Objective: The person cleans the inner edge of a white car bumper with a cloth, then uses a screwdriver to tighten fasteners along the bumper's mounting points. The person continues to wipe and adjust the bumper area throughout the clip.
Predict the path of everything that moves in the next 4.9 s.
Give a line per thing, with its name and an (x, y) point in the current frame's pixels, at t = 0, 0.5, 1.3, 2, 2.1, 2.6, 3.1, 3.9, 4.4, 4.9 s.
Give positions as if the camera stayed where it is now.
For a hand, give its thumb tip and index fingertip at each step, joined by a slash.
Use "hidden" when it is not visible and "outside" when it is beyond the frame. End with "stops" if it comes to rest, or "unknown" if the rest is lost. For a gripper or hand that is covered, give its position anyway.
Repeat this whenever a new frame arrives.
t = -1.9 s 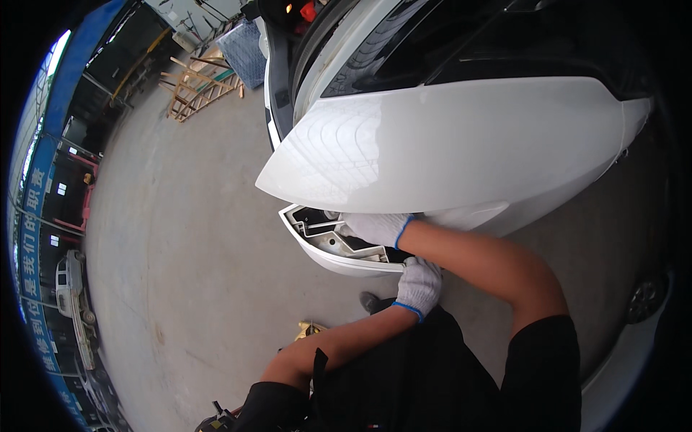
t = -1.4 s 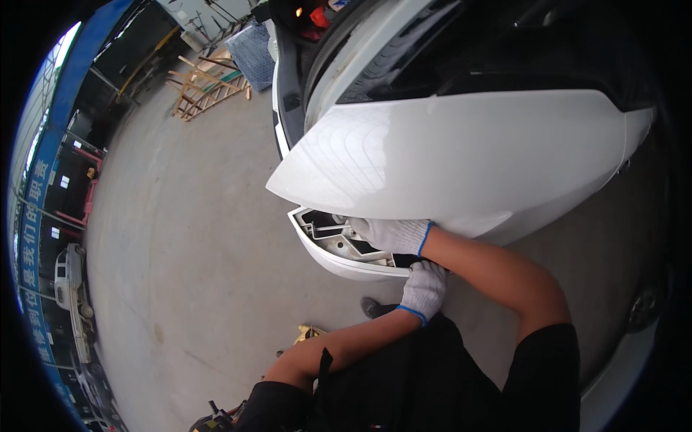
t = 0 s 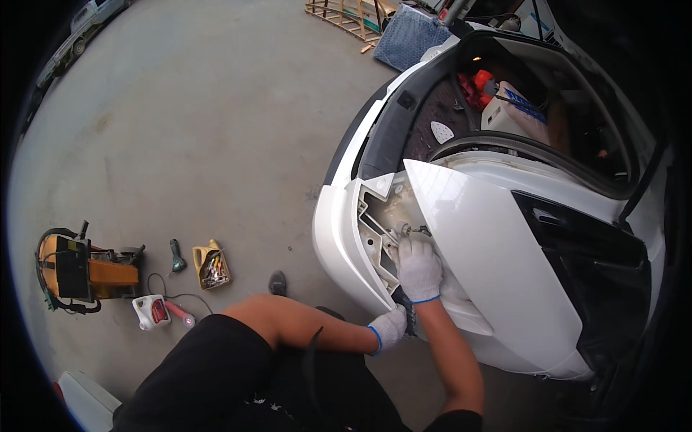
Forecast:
green-handled screwdriver: (389, 234) (384, 234) (390, 239) (391, 239) (392, 242) (386, 239) (388, 236) (384, 235) (396, 257) (388, 332)
left hand: (392, 332)/(391, 324) (391, 332)/(392, 323) (413, 332)/(413, 323) (396, 341)/(395, 335) (396, 342)/(396, 336) (393, 336)/(393, 328) (393, 336)/(393, 327) (393, 332)/(395, 325) (393, 336)/(396, 330) (394, 347)/(393, 342)
right hand: (393, 249)/(404, 240) (393, 247)/(400, 241) (393, 244)/(409, 246) (392, 249)/(404, 256) (394, 249)/(407, 258) (393, 241)/(404, 250) (391, 237)/(408, 246) (388, 235)/(403, 240) (403, 264)/(422, 269) (403, 328)/(396, 326)

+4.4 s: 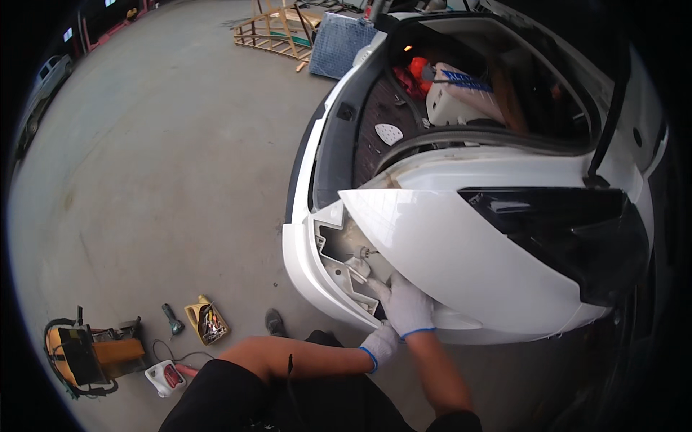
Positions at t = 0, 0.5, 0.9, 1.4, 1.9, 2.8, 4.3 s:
green-handled screwdriver: (365, 276) (377, 349) (270, 251) (172, 235) (185, 180) (243, 229) (308, 319)
flat metal strip: hidden hidden hidden (363, 154) (382, 151) (247, 237) (340, 320)
left hand: (393, 344)/(394, 337) (393, 357)/(391, 352) (270, 292)/(276, 294) (184, 227)/(182, 234) (191, 177)/(188, 182) (247, 237)/(245, 247) (337, 318)/(335, 328)
right hand: (373, 282)/(394, 280) (390, 343)/(383, 341) (274, 227)/(269, 234) (353, 159)/(360, 164) (368, 152)/(371, 156) (244, 244)/(256, 240) (344, 326)/(347, 318)

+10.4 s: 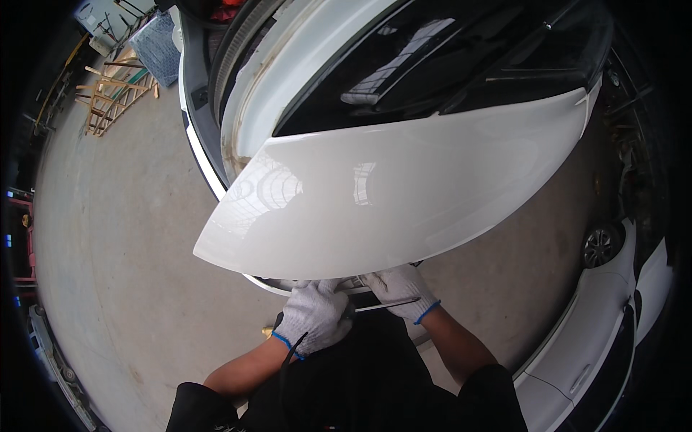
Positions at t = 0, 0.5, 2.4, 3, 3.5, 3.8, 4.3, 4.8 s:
green-handled screwdriver: (358, 310) (359, 310) (350, 289) (351, 286) (345, 293) (355, 301) (380, 326) (433, 319)
left hand: (346, 313)/(339, 304) (349, 312)/(340, 304) (337, 302)/(331, 288) (335, 299)/(334, 282) (338, 307)/(332, 289) (347, 308)/(344, 291) (388, 335)/(376, 328) (463, 315)/(454, 304)
right hand: (365, 272)/(365, 271) (367, 272)/(366, 267) (362, 257)/(370, 259) (357, 256)/(365, 256) (356, 263)/(364, 262) (381, 271)/(379, 264) (403, 332)/(395, 314) (443, 337)/(430, 302)

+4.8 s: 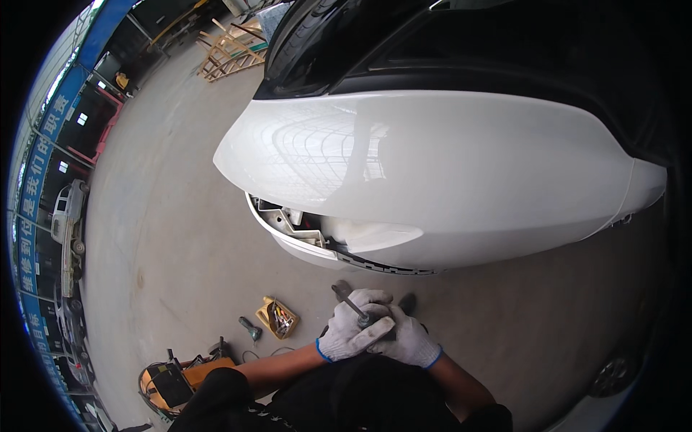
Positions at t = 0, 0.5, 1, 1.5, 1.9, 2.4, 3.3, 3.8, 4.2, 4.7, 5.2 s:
green-handled screwdriver: (359, 313) (299, 260) (322, 263) (326, 270) (322, 268) (316, 266) (309, 261) stops
left hand: (388, 328)/(388, 314) (291, 274)/(299, 260) (310, 273)/(314, 270) (314, 279)/(318, 271) (312, 277)/(319, 267) (309, 274)/(319, 263) (302, 270)/(314, 260) stops
right hand: (366, 345)/(377, 308) (341, 263)/(346, 256) (340, 245)/(356, 258) (347, 249)/(361, 260) (343, 250)/(354, 262) (341, 251)/(350, 260) (337, 256)/(348, 260) (338, 259)/(342, 258) (335, 251)/(346, 257) (334, 256)/(345, 259) (338, 243)/(346, 247)

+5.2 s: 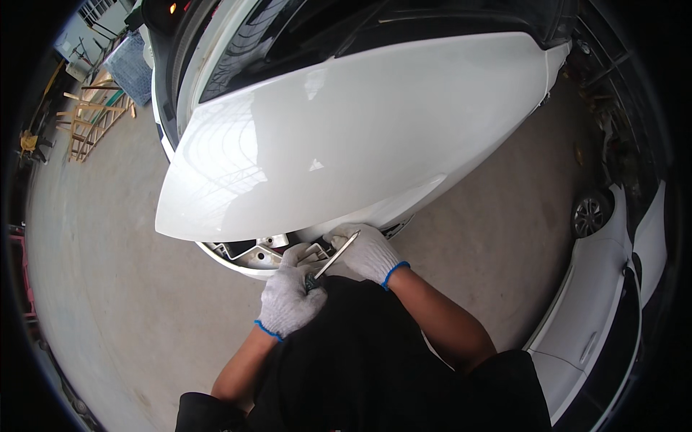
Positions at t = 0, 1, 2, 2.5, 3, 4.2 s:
green-handled screwdriver: (316, 278) (318, 274) (322, 308) (426, 273) (437, 256) (381, 234)
left hand: (320, 290)/(321, 273) (320, 290)/(321, 270) (342, 299)/(342, 287) (430, 279)/(409, 250) (396, 268)/(381, 250) (382, 254)/(368, 243)
right hand: (329, 239)/(333, 238) (330, 254)/(340, 250) (368, 293)/(362, 277) (454, 260)/(440, 247) (458, 251)/(442, 247) (408, 234)/(402, 223)

